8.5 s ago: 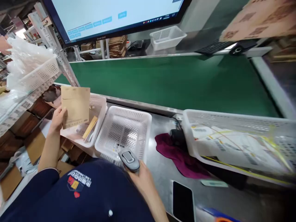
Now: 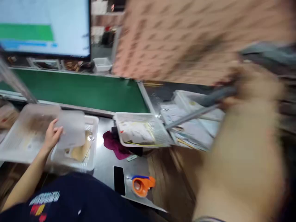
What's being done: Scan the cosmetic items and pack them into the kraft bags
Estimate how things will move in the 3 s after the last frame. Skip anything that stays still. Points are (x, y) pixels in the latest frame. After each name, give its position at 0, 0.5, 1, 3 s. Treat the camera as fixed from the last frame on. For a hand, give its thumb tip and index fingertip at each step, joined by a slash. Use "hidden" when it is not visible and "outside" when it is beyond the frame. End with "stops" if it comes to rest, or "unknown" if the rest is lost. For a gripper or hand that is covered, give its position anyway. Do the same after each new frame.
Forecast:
gray handheld barcode scanner: hidden hidden (81, 148) (118, 178)
flat translucent packet: (71, 128) (76, 142) (76, 142) hidden
clear packet with round blue item: hidden (43, 130) hidden (75, 139)
left hand: (67, 128)/(61, 121) (44, 136)/(35, 132) unknown

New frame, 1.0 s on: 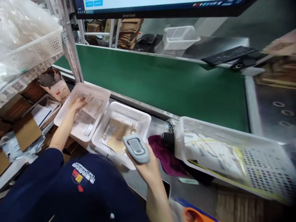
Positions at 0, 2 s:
gray handheld barcode scanner: (136, 149) (187, 209)
right hand: (129, 150)/(133, 144) (173, 206)/(177, 202)

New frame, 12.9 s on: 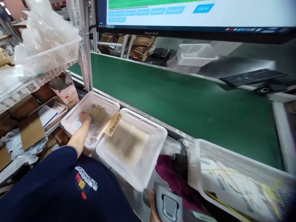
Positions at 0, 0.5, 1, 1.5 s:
gray handheld barcode scanner: hidden (170, 208) (161, 196) (162, 200)

